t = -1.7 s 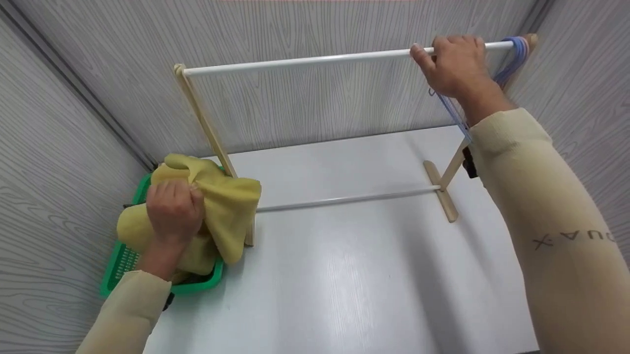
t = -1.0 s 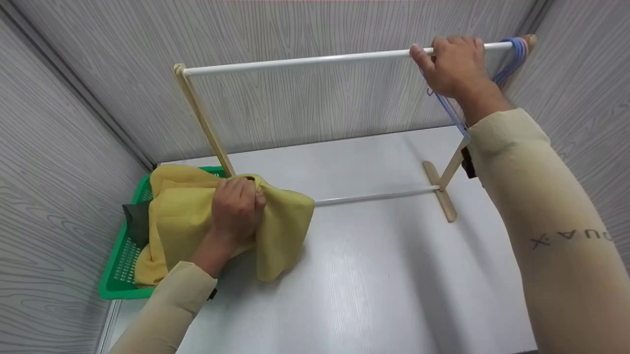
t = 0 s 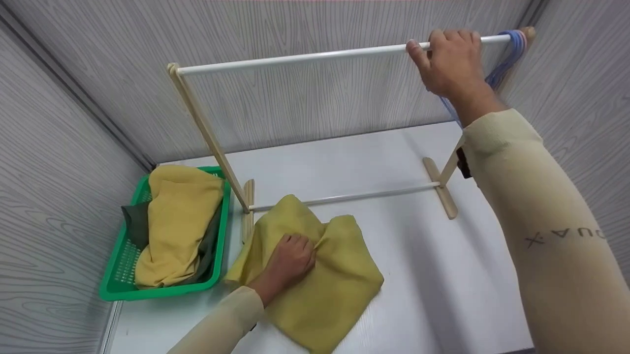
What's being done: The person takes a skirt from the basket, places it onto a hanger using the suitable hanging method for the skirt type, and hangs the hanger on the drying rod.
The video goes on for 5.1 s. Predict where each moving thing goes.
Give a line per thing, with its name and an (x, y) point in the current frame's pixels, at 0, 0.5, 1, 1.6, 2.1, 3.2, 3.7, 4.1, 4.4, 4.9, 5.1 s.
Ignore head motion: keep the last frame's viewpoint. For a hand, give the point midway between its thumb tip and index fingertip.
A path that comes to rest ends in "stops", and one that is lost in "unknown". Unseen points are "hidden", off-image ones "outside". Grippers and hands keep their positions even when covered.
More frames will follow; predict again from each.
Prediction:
left hand: (306, 244) (300, 259) (274, 219) (282, 204) (284, 204) (276, 249) (263, 216) (265, 207) (271, 205) (277, 211) (280, 212)

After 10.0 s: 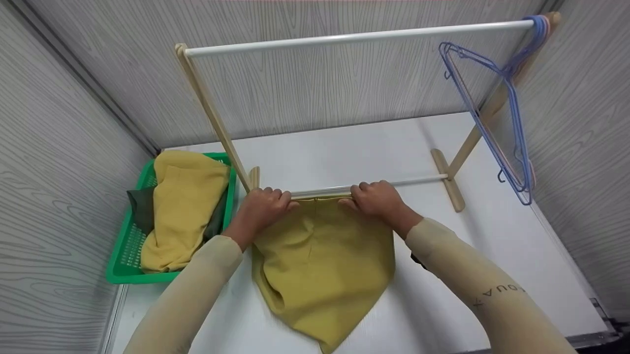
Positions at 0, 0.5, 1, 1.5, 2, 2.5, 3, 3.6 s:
left hand: (284, 197) (279, 196) (292, 189) (306, 192) (311, 192) (308, 195) (306, 197) (290, 205)
right hand: (349, 196) (364, 196) (376, 204) (368, 193) (324, 192) (322, 190) (327, 183) (352, 167)

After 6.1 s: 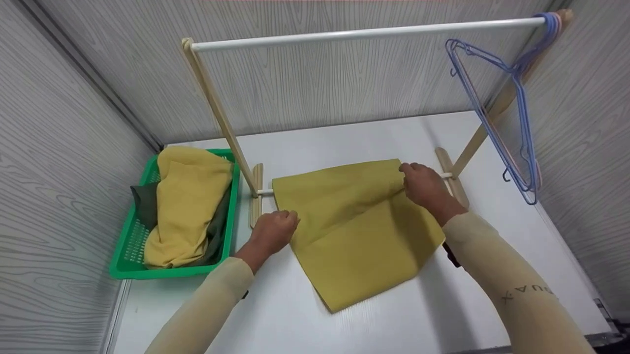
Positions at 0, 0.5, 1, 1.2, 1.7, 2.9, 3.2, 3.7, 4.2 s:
mustard yellow skirt: (354, 228) (354, 227) (348, 227) (343, 227) (345, 226) (334, 219) (333, 218) (332, 214) (332, 209)
left hand: (290, 216) (317, 237) (289, 227) (289, 226) (318, 268) (348, 250) (348, 240) (345, 234) (326, 231)
right hand: (399, 170) (414, 215) (402, 236) (397, 233) (374, 237) (368, 249) (369, 246) (370, 238) (374, 236)

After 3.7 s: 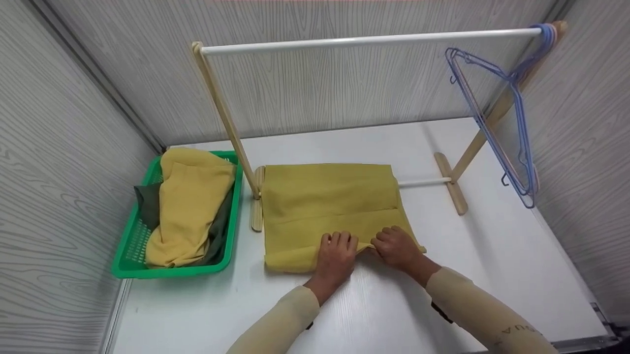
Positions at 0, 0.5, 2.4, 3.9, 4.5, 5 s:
mustard yellow skirt: (334, 216) (334, 212) (333, 236) (332, 245) (332, 253) (333, 248)
left hand: (346, 236) (327, 233) (274, 302) (269, 226) (272, 235) unknown
right hand: (370, 241) (375, 238) (381, 272) (376, 237) (377, 242) (371, 227)

